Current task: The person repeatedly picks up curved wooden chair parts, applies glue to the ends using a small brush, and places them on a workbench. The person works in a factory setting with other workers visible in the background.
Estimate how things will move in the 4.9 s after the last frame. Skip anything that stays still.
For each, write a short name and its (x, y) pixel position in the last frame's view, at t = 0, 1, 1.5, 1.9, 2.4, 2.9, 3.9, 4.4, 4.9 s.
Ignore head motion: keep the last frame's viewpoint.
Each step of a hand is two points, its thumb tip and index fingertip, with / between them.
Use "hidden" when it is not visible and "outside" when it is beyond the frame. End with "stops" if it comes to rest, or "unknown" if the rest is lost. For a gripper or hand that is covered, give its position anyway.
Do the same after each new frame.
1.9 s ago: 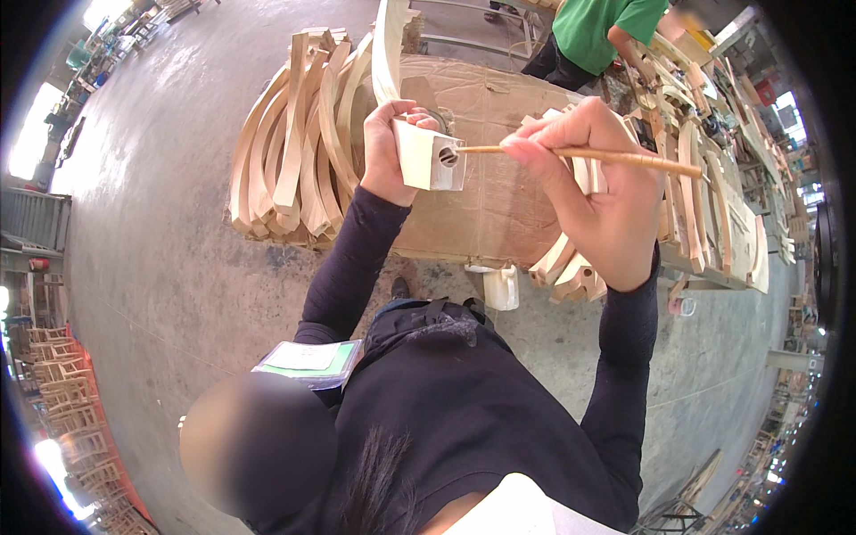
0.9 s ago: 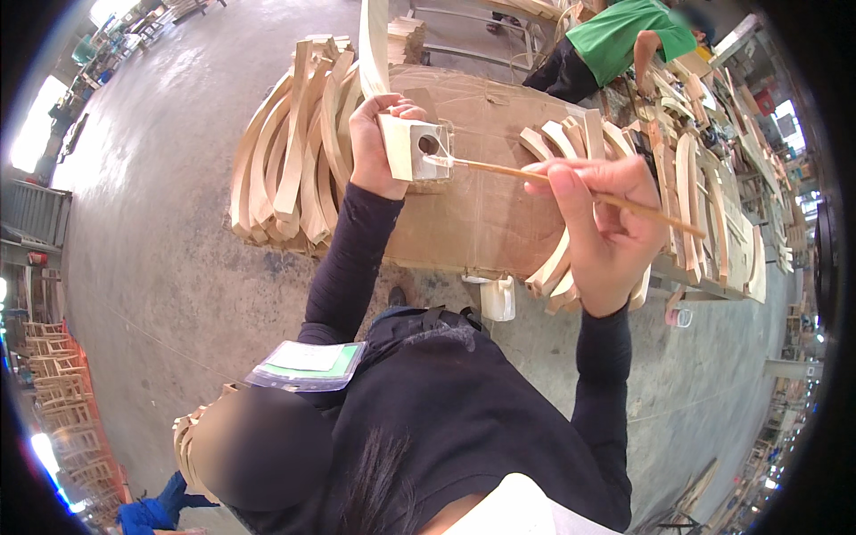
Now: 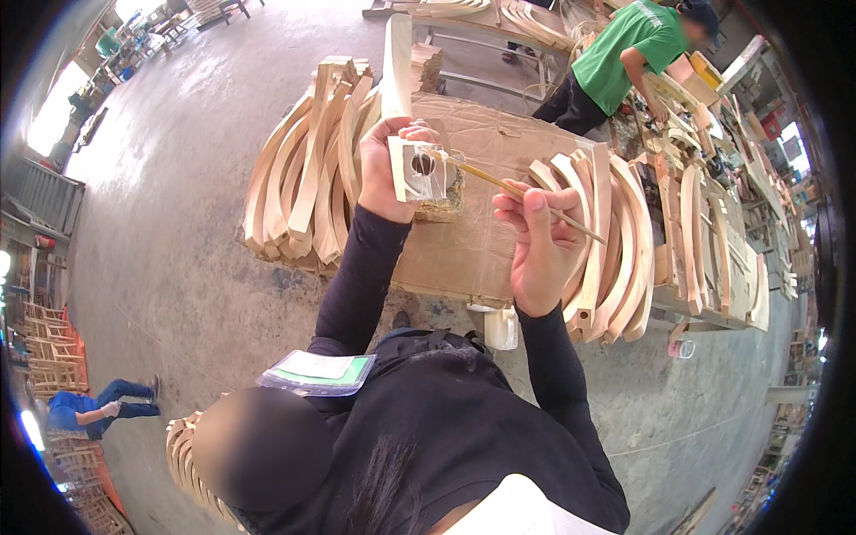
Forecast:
thin wooden glue brush: (524, 197) (656, 325) (629, 473) (640, 452) (688, 365) (670, 381) (493, 190) (475, 196) (480, 195)
curved wooden chair part: (396, 104) (604, 108) (709, 227) (715, 247) stops
curved wooden chair part: hidden (597, 230) (597, 230) (597, 230) (597, 230) (556, 238) (244, 161) (193, 168) (273, 243)
left hand: (404, 119)/(408, 124) (596, 117)/(595, 124) (718, 242)/(714, 242) (713, 254)/(708, 252) (600, 200)/(593, 193) (563, 233)/(548, 234) (218, 118)/(208, 95) (118, 191)/(105, 123) (295, 234)/(282, 189)
right hand: (533, 196)/(535, 198) (650, 323)/(644, 343) (623, 476)/(617, 483) (636, 454)/(632, 461) (682, 372)/(682, 382) (667, 386)/(666, 396) (482, 187)/(486, 189) (466, 189)/(469, 197) (482, 190)/(484, 193)

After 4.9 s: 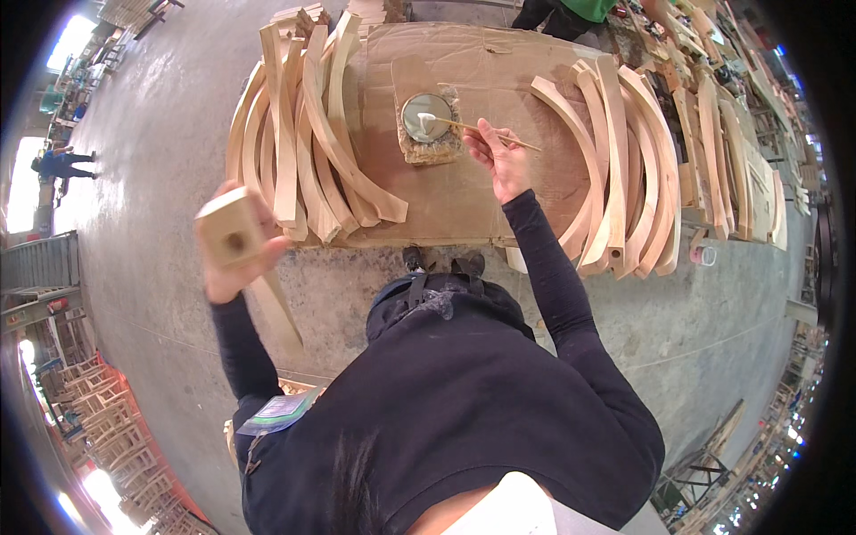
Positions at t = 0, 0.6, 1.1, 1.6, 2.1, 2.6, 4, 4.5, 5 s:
thin wooden glue brush: (481, 131) (484, 141) (479, 159) (476, 185) (488, 171) (485, 191) (506, 129) (507, 116) (524, 158)
curved wooden chair part: (257, 278) (344, 254) (361, 258) (365, 264) (367, 266) (368, 268) (375, 271) (367, 274) (362, 256)
left hand: (280, 245)/(250, 198) (405, 204)/(394, 193) (417, 203)/(408, 194) (423, 206)/(415, 197) (426, 203)/(421, 190) (429, 209)/(422, 196) (446, 211)/(442, 191) (444, 205)/(438, 180) (429, 183)/(419, 166)
right hand: (483, 125)/(485, 128) (502, 136)/(502, 150) (491, 153)/(498, 159) (483, 187)/(498, 186) (502, 176)/(513, 176) (500, 185)/(512, 192) (456, 149)/(485, 144) (457, 130)/(485, 127) (514, 155)/(549, 155)

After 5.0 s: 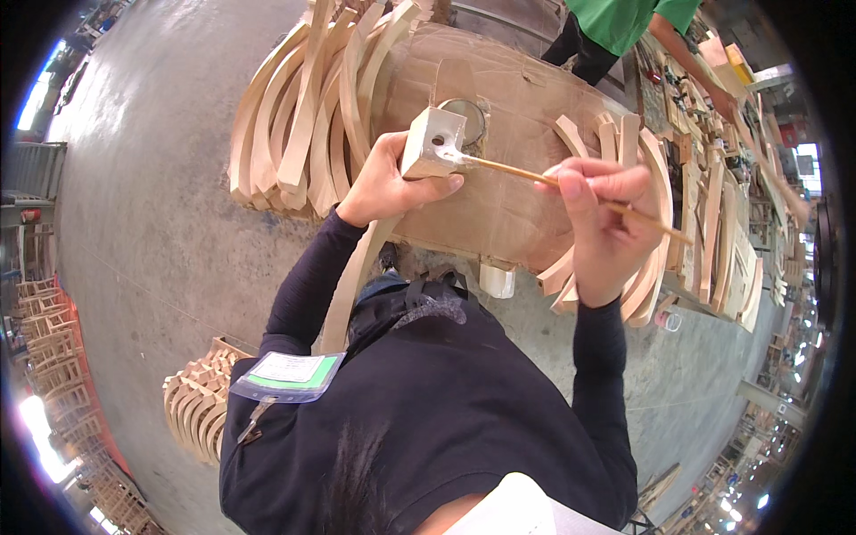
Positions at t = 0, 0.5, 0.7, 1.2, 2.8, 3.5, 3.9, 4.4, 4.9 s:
thin wooden glue brush: (568, 186) (513, 176) (521, 187) (516, 156) (652, 426) (653, 416) (649, 417) (645, 419) (656, 403)
curved wooden chair part: (373, 238) (372, 230) (368, 229) (366, 244) (727, 247) (699, 219) (700, 222) (695, 210) (694, 198)
left hand: (456, 184)/(449, 166) (452, 174)/(445, 157) (443, 168)/(438, 153) (446, 189)/(441, 171) (704, 278)/(705, 292) (676, 246)/(679, 270) (679, 251)/(688, 276) (678, 246)/(694, 265) (678, 225)/(693, 237)
right hand: (561, 180)/(590, 190) (523, 180)/(538, 182) (526, 187)/(539, 189) (529, 163)/(541, 165) (644, 433)/(646, 433) (647, 420)/(648, 420) (643, 422)/(645, 421) (639, 423)/(641, 423) (650, 409)/(652, 408)

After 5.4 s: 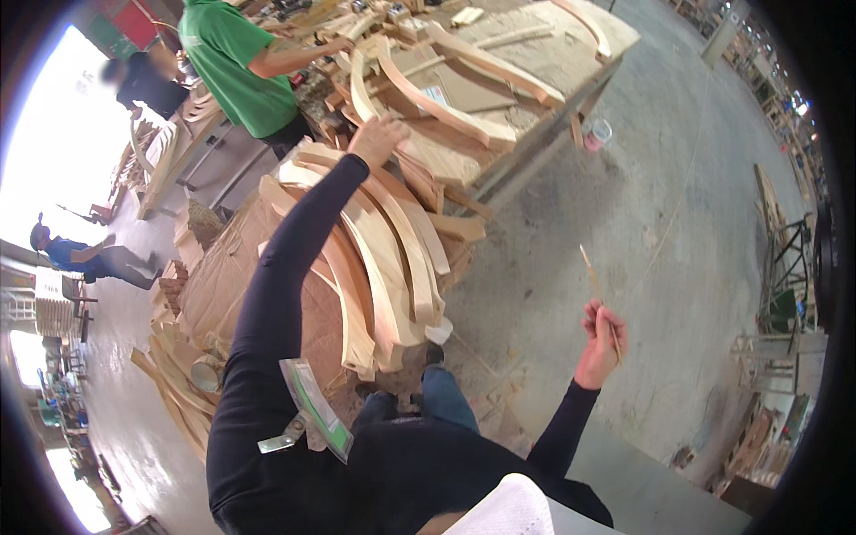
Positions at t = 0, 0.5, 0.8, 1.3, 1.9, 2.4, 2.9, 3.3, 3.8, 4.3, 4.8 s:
thin wooden glue brush: (602, 302) (605, 292) (605, 292) (608, 297) (611, 303) (616, 325) (615, 323) (607, 316) (580, 271) (410, 247) (273, 343)
curved wooden chair part: (370, 120) (371, 122) (370, 113) (374, 113) (415, 104) (472, 70) (464, 74) (471, 82) (462, 70) stops
left hand: (392, 140)/(400, 135) (389, 140)/(401, 132) (388, 140)/(400, 132) (405, 131)/(409, 128) (412, 98)/(431, 90) (474, 72)/(483, 62) (481, 83)/(486, 77) (461, 80)/(483, 61) (252, 153)/(248, 134) (210, 379)/(206, 366) (221, 425)/(209, 424)

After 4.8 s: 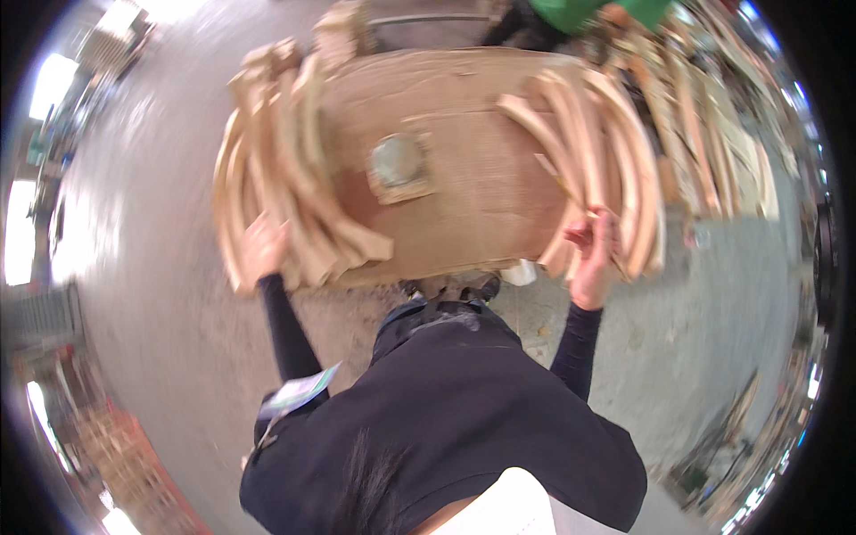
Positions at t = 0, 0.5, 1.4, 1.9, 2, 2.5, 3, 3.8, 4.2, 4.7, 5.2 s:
thin wooden glue brush: (575, 201) (489, 197) (469, 182) (449, 159) (449, 163) (450, 163) (457, 156) (405, 153) (417, 195) (416, 188) (416, 145)
curved wooden chair part: (305, 181) (305, 181) (299, 190) (298, 199) (294, 197) (285, 175) (295, 140) (284, 120) (277, 120) stops
left hand: (284, 226)/(268, 216) (318, 180)/(282, 169) (296, 172)/(306, 173) (308, 199)/(316, 200) (309, 200)/(312, 199) (297, 173)/(295, 185) (296, 149)/(316, 141) (291, 127)/(306, 126) stops
right hand: (608, 216)/(591, 208) (510, 196)/(501, 188) (468, 180)/(462, 174) (433, 159)/(437, 161) (433, 160)/(433, 163) (456, 160)/(454, 160) (465, 153)/(462, 154) (423, 149)/(424, 148) (427, 189)/(434, 186) (424, 166)/(441, 178) (432, 125)/(440, 143)

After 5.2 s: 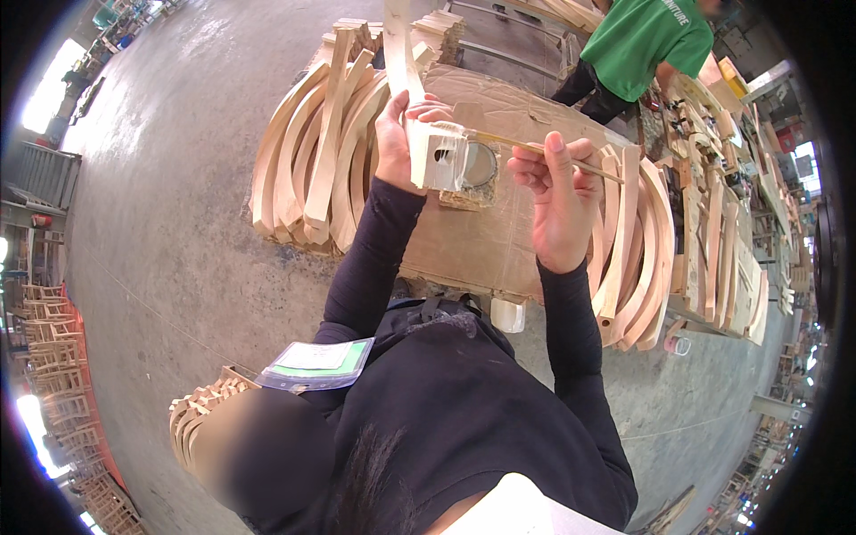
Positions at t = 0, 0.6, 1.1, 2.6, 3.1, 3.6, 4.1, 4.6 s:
thin wooden glue brush: (535, 150) (594, 155) (604, 145) (486, 221) (534, 169) (544, 149) (552, 149) (664, 331)
curved wooden chair part: (403, 78) (404, 78) (392, 72) (373, 57) (384, 55) (396, 55) (394, 51) (590, 91)
left hand: (409, 88)/(424, 97) (412, 87)/(428, 99) (404, 77)/(418, 86) (381, 67)/(392, 71) (394, 66)/(407, 71) (404, 64)/(420, 70) (400, 59)/(417, 65) (579, 95)/(597, 118)
right hand: (557, 140)/(552, 157) (538, 155)/(557, 154) (542, 138)/(563, 141) (473, 226)/(503, 231) (531, 177)/(555, 175) (545, 146)/(558, 153) (571, 132)/(575, 160) (674, 342)/(668, 342)

